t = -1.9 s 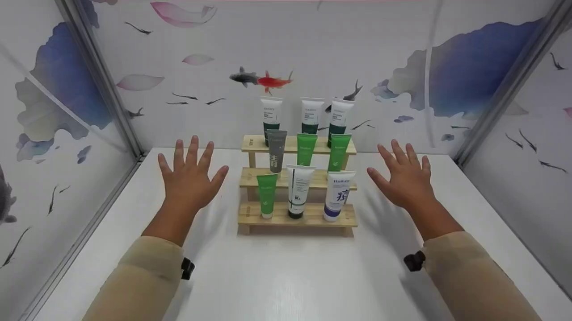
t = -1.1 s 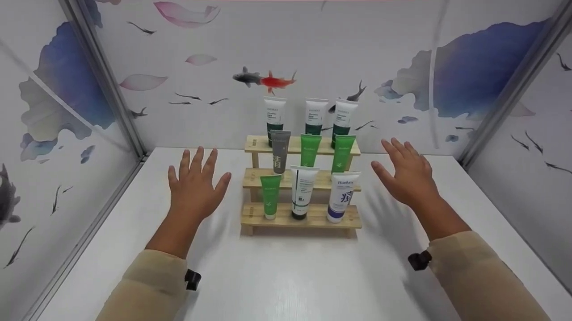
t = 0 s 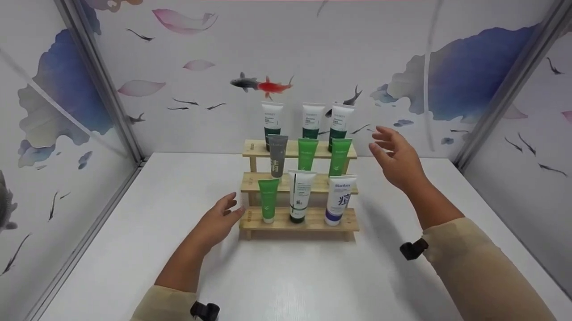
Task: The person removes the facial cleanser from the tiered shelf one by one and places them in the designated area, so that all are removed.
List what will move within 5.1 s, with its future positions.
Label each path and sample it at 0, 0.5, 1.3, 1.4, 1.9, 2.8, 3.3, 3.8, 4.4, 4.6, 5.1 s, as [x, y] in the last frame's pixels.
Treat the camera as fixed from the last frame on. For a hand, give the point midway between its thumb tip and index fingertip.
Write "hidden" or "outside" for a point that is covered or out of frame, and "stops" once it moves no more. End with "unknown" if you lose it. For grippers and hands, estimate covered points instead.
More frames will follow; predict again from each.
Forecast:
white and dark green cleanser tube: [340, 125] [340, 125] [340, 124] [340, 124] [348, 121] [377, 147] [371, 170] [367, 183] [366, 187] stops
left hand: [245, 200] [249, 209] [250, 215] stops
right hand: [375, 137] [364, 129] [346, 132] [345, 132] [353, 128] [382, 149] [379, 170] [376, 181] [374, 185] stops

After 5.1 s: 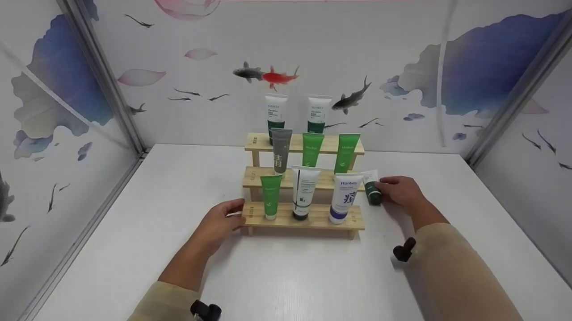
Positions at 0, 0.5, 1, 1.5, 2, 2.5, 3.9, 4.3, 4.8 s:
white and dark green cleanser tube: [317, 117] [317, 117] [317, 117] [317, 117] [317, 117] [317, 117] [319, 117] [319, 117] [339, 116]
right hand: [381, 183] [383, 183] [388, 176] [386, 161] [375, 140] [360, 121] [328, 108] [329, 109] [350, 105]

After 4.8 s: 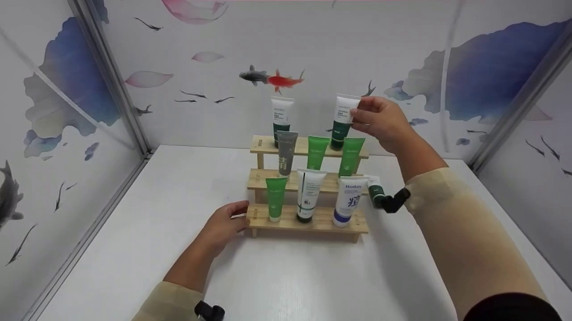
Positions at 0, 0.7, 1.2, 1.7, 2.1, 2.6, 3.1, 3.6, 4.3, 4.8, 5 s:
white and dark green cleanser tube: [343, 120] [383, 127] [403, 142] [404, 164] [401, 182] [397, 188] [394, 189] [394, 191] [394, 196] stops
right hand: [355, 109] [395, 115] [413, 130] [414, 152] [412, 167] [407, 175] [404, 177] [407, 181] [410, 175] [404, 160] [397, 152]

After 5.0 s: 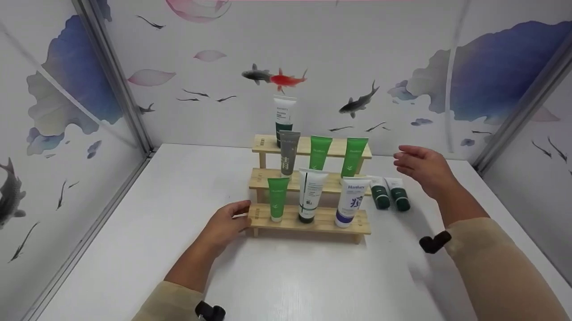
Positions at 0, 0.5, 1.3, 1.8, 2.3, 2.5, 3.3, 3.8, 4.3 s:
white and dark green cleanser tube: [284, 120] [284, 120] [284, 120] [284, 120] [284, 120] [284, 120] [289, 115] [317, 95] [370, 103]
right hand: [400, 152] [375, 136] [344, 117] [325, 105] [309, 105] [301, 107] [297, 109] [329, 89] [381, 99]

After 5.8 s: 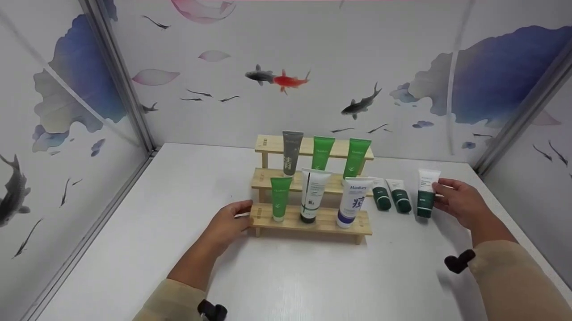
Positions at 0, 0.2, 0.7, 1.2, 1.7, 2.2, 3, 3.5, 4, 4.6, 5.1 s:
right hand: [436, 183] [434, 186] [433, 189] [429, 189] [433, 190] [429, 178] [396, 171] [374, 172] [360, 172] stops

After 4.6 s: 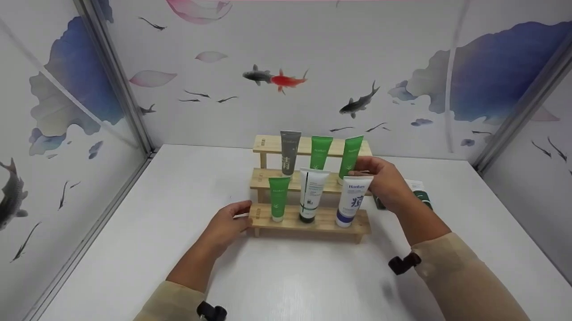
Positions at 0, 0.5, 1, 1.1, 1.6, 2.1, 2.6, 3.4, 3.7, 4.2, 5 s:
bright green cleanser tube: [349, 159] [353, 159] [382, 154] [390, 156] [423, 169] [445, 181] [446, 192] [439, 198] [439, 199] [441, 199] [435, 194]
right hand: [353, 170] [354, 171] [381, 165] [388, 166] [422, 178] [447, 188] [453, 197] [448, 200] [449, 200] [455, 200] [433, 177]

